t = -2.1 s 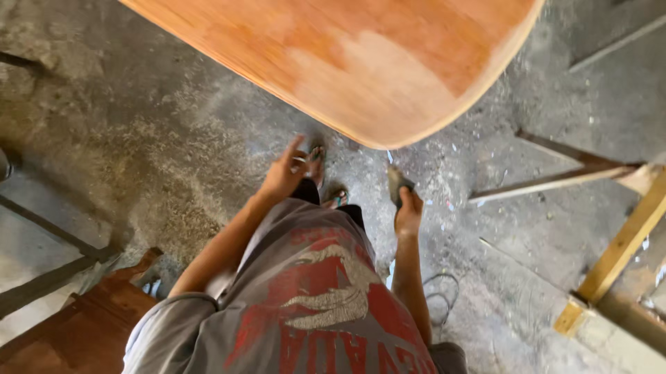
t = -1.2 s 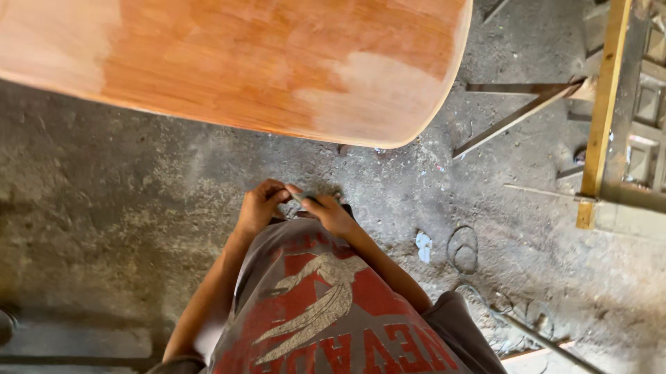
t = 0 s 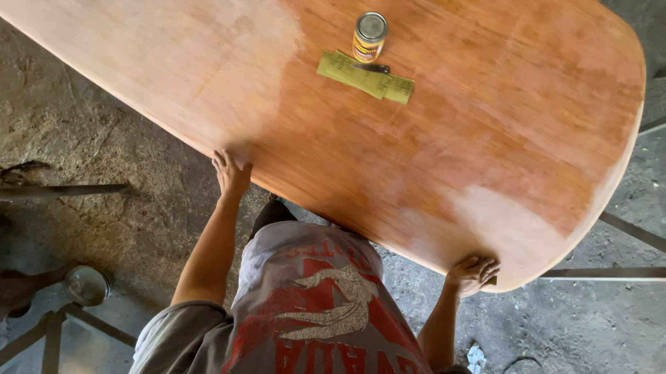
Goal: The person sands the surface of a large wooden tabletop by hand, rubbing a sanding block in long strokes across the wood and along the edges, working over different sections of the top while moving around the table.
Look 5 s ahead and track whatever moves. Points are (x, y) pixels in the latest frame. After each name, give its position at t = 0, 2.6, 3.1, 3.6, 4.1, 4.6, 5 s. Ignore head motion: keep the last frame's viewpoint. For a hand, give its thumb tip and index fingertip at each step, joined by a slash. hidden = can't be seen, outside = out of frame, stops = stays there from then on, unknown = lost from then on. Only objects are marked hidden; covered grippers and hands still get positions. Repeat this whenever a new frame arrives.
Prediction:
folded sandpaper pad: (487, 276) (380, 225) (358, 198) (327, 188) (312, 196) (350, 216) (336, 216)
left hand: (253, 158)/(220, 141) (359, 142)/(369, 122) (361, 148)/(370, 121) (352, 138)/(365, 119) (347, 133)/(361, 114) (359, 141)/(369, 118) (359, 141)/(369, 119)
right hand: (481, 250)/(501, 253) (374, 225)/(373, 210) (360, 207)/(365, 196) (353, 212)/(367, 202) (324, 206)/(342, 199) (336, 212)/(354, 201) (338, 210)/(353, 205)

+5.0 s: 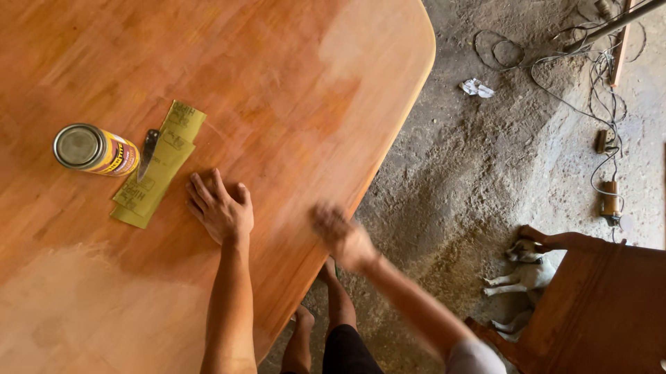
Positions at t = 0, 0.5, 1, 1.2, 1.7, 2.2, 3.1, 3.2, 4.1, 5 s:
folded sandpaper pad: (329, 222) (357, 181) (382, 166) (322, 247) (350, 211) (370, 164) (387, 134) (339, 200) (316, 267) (302, 289)
left hand: (240, 186)/(213, 170) (238, 186)/(210, 171) (237, 189)/(210, 173) (237, 190)/(210, 174) (238, 190)/(211, 173) (238, 190)/(211, 173) (238, 192)/(211, 176) (239, 193)/(212, 176) (225, 197)/(200, 178) (217, 197)/(194, 177)
right hand: (321, 219)/(317, 202) (343, 207)/(337, 184) (355, 192)/(359, 171) (319, 241)/(323, 217) (345, 208)/(338, 193) (368, 162)/(355, 161) (345, 180)/(343, 166) (355, 182)/(345, 175) (324, 257)/(331, 236) (292, 286)/(305, 260)

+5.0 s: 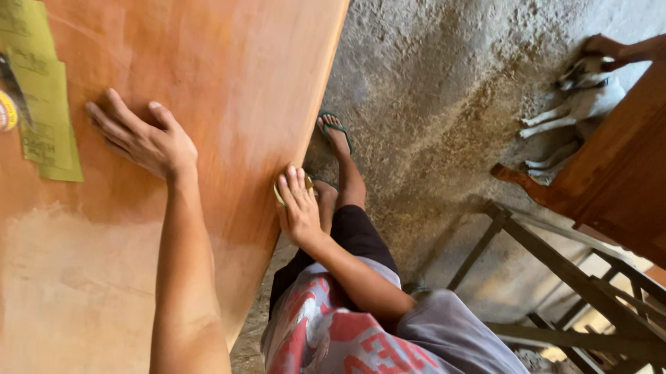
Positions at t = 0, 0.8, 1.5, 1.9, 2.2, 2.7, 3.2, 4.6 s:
folded sandpaper pad: (291, 187) (310, 30) outside outside outside outside outside (323, 109)
left hand: (152, 106)/(106, 90) (122, 69)/(76, 48) outside outside outside outside outside outside
right hand: (280, 185)/(284, 156) (295, 45)/(308, 6) outside outside outside outside outside (318, 112)/(323, 86)

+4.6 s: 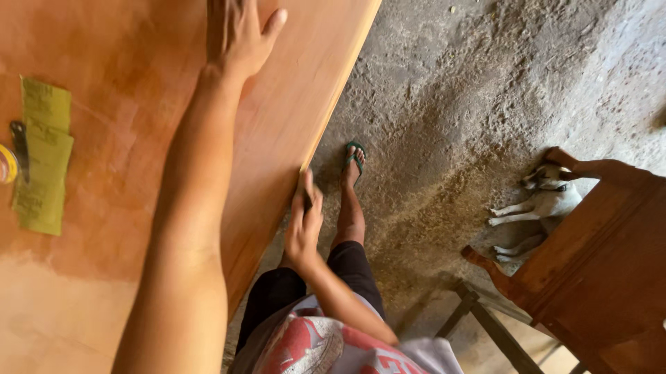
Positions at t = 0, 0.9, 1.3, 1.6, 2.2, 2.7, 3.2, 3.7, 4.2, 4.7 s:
folded sandpaper pad: (307, 190) (318, 168) (330, 132) (340, 111) (330, 128) (336, 113) (344, 96) (354, 81) (377, 41) (385, 20)
left hand: (284, 16)/outside (268, 23)/outside (262, 22)/outside (250, 29)/outside (250, 30)/outside (249, 30)/outside (258, 29)/outside (255, 37)/(234, 5) (256, 37)/(235, 6) (262, 36)/(241, 6)
right hand: (302, 192)/(310, 169) (308, 167)/(323, 138) (319, 136)/(334, 108) (318, 140)/(332, 116) (315, 144)/(331, 118) (313, 144)/(331, 119) (328, 119)/(341, 92) (340, 95)/(356, 61) (358, 61)/(373, 26) (370, 46)/(379, 13)

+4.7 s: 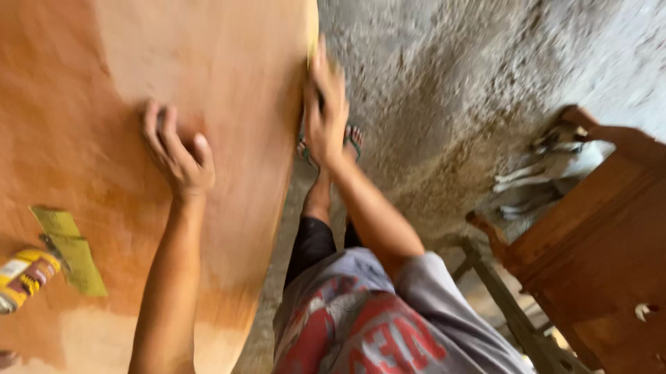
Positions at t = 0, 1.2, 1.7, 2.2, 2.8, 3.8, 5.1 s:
folded sandpaper pad: (322, 71) (329, 84) (320, 10) (319, 4) outside (345, 71) outside
left hand: (198, 133)/(170, 108) outside outside (115, 1)/outside (130, 20)/(78, 3) (115, 5)/outside outside
right hand: (312, 97)/(312, 69) (320, 88)/(321, 53) (313, 45)/(305, 5) (309, 18)/outside outside (349, 107)/(338, 79) outside

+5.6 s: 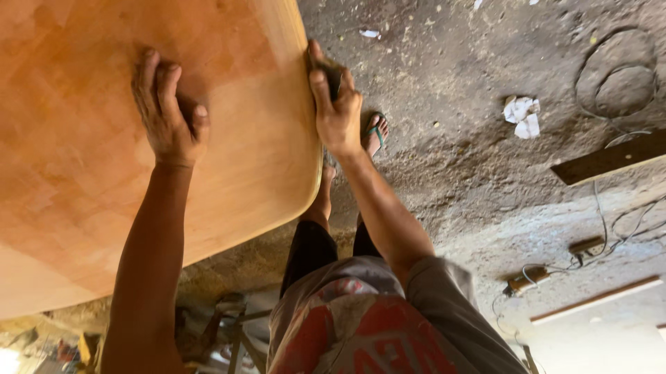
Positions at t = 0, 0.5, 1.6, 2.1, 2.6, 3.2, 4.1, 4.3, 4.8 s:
folded sandpaper pad: (327, 75) (329, 76) hidden hidden (335, 68) (281, 232) (320, 201) (316, 207) (330, 176)
left hand: (199, 104)/(175, 68) (203, 105)/(179, 70) (217, 103)/(194, 73) (206, 103)/(186, 71) (204, 96)/(181, 58) (190, 63)/(162, 20) (177, 55)/(143, 16) (178, 57)/(140, 17) (181, 54)/(148, 24)
right hand: (325, 106)/(327, 82) (315, 82)/(315, 53) unknown

